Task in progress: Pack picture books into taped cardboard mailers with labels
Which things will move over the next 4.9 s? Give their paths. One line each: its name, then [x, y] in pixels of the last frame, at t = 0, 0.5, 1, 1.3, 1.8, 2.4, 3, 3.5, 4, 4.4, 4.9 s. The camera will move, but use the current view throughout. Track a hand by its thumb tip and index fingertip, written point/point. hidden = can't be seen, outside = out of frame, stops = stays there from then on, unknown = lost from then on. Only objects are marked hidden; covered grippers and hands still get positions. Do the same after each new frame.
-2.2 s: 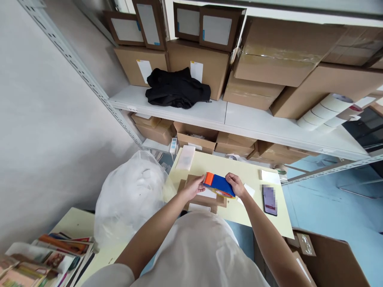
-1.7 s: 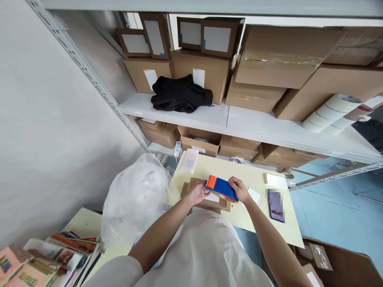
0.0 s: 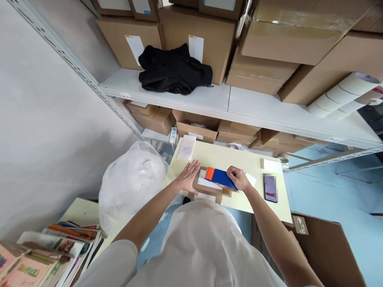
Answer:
blue and orange tape dispenser: [221, 179] [252, 184] [237, 180] [249, 182] [244, 185] [248, 188] stops
small cardboard box with white labels: [208, 184] [209, 180] [205, 178] [209, 175] [207, 176] [205, 175] [210, 176] [209, 178] [212, 176] [213, 170] [212, 170]
left hand: [197, 197]/[201, 167] [196, 189]/[201, 165] [223, 193]/[224, 170] [226, 188]/[228, 171] [226, 189]/[226, 183] [197, 173]/[189, 159] [195, 165]/[195, 161] [189, 178]/[190, 174] [187, 172]/[186, 174] [191, 165]/[193, 163] [197, 178]/[192, 168]
right hand: [227, 172]/[228, 177] [253, 177]/[253, 181] [240, 176]/[239, 180] [248, 181]/[250, 183] [235, 183]/[238, 183] [241, 194]/[244, 188] [233, 171]/[234, 169] [232, 188]/[231, 183] [239, 189]/[237, 184] [236, 180]/[234, 178] [222, 189]/[229, 177]

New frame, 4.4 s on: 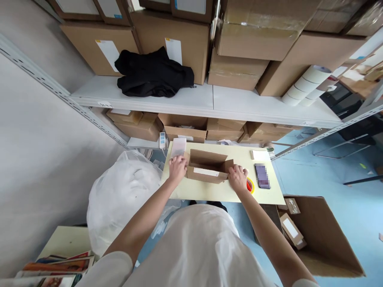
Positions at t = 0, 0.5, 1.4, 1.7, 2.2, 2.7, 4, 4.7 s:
small cardboard box with white labels: [208, 167] [206, 167] [209, 174] [209, 175] [205, 171] [207, 171] [207, 169] [207, 167]
pale pink wrapped book pack: [178, 147] [178, 147] [178, 149] [178, 150] [180, 140] [210, 169] [207, 170] hidden
left hand: [185, 165]/[187, 163] [193, 178]/[187, 169] [177, 156]/[173, 154] [177, 158]/[174, 154] [167, 147]/[169, 142] [195, 168]/[204, 166] [193, 186]/[195, 174] [191, 172]/[186, 159]
right hand: [231, 173]/[229, 171] [219, 183]/[224, 171] [215, 186]/[228, 169] [215, 186]/[228, 169] [214, 186]/[227, 168] [215, 187]/[227, 169] [231, 187]/[220, 174] [224, 169]/[220, 157]

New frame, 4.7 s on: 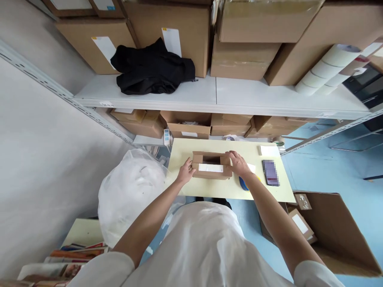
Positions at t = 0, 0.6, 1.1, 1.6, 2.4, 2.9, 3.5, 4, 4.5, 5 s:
blue and orange tape dispenser: [244, 183] [244, 183] [249, 175] [252, 161] [228, 158] [233, 160] [233, 162] [231, 162] [244, 167] [249, 169]
left hand: [195, 170]/[190, 158] [197, 171]/[192, 159] [209, 175]/[206, 159] [208, 175]/[207, 161] [212, 153]/[215, 156] [188, 163]/[190, 165] [189, 169]/[185, 165] [209, 177]/[203, 154] [215, 180]/[205, 155] [234, 179]/[232, 161]
right hand: [229, 168]/[225, 155] [227, 167]/[223, 162] [240, 179]/[245, 177] [258, 164]/[255, 161] [229, 148]/[235, 155] [231, 153]/[237, 161] [231, 155]/[236, 162] [231, 156]/[233, 162] [244, 162]/[245, 166] [250, 164]/[249, 168]

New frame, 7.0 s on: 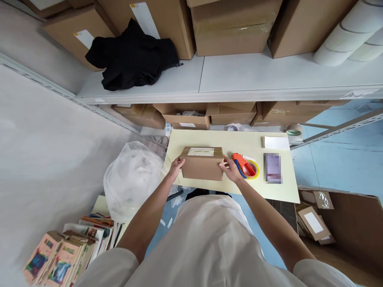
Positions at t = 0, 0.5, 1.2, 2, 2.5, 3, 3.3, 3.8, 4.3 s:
blue and orange tape dispenser: [245, 166] [245, 166] [243, 165] [250, 163] [250, 171] [245, 172] [231, 194] [220, 192] [217, 192]
left hand: [186, 160]/[187, 157] [188, 158]/[186, 151] [212, 174]/[216, 152] [249, 152]/[246, 154] [250, 148]/[247, 158] [241, 159]/[238, 157] [223, 158]/[221, 155] [216, 161]/[222, 155] [207, 166]/[213, 162]
right hand: [219, 164]/[220, 157] [212, 162]/[214, 159] [235, 170]/[243, 168] [251, 172]/[249, 172] [253, 177]/[251, 179] [252, 170]/[244, 177] [235, 188]/[228, 192] [224, 187]/[218, 188] [223, 186]/[216, 185]

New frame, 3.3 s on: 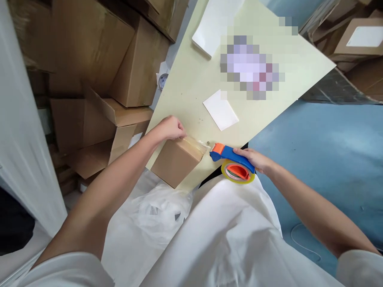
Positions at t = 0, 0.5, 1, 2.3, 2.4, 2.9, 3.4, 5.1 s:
blue and orange tape dispenser: [234, 162] [223, 168] [222, 169] [188, 128] [191, 128] [229, 174] [191, 131] [207, 139]
small cardboard box with white labels: [178, 160] [176, 166] [176, 168] [167, 155] [168, 156] [170, 158] [162, 155] [167, 160]
left hand: [187, 136]/[183, 133] [188, 145]/[187, 127] [185, 165]/[187, 147] [173, 137]/[165, 122] [172, 138]/[164, 122] [173, 137]/[164, 123] [164, 152]/[142, 146] [173, 146]/[151, 132]
right hand: [232, 149]/[231, 158] [222, 156]/[220, 163] [221, 157]/[215, 161] [187, 131]/[184, 115] [196, 135]/[186, 114] [236, 183]/[226, 159] [189, 128]/[186, 123] [210, 143]/[202, 133]

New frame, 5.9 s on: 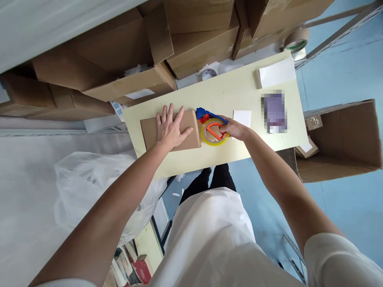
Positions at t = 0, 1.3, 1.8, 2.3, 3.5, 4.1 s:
blue and orange tape dispenser: [212, 128] [239, 154] [273, 123] hidden hidden hidden
small cardboard box with white labels: [171, 132] [173, 133] [171, 139] [176, 139] [184, 142] [186, 138]
left hand: [190, 131]/[181, 108] [193, 129]/[183, 108] [178, 151]/[161, 135] [180, 154]/[164, 136] [156, 151]/[160, 145] [162, 142]/[163, 135]
right hand: [221, 133]/[213, 117] [240, 158]/[225, 147] [316, 159]/[318, 100] unknown

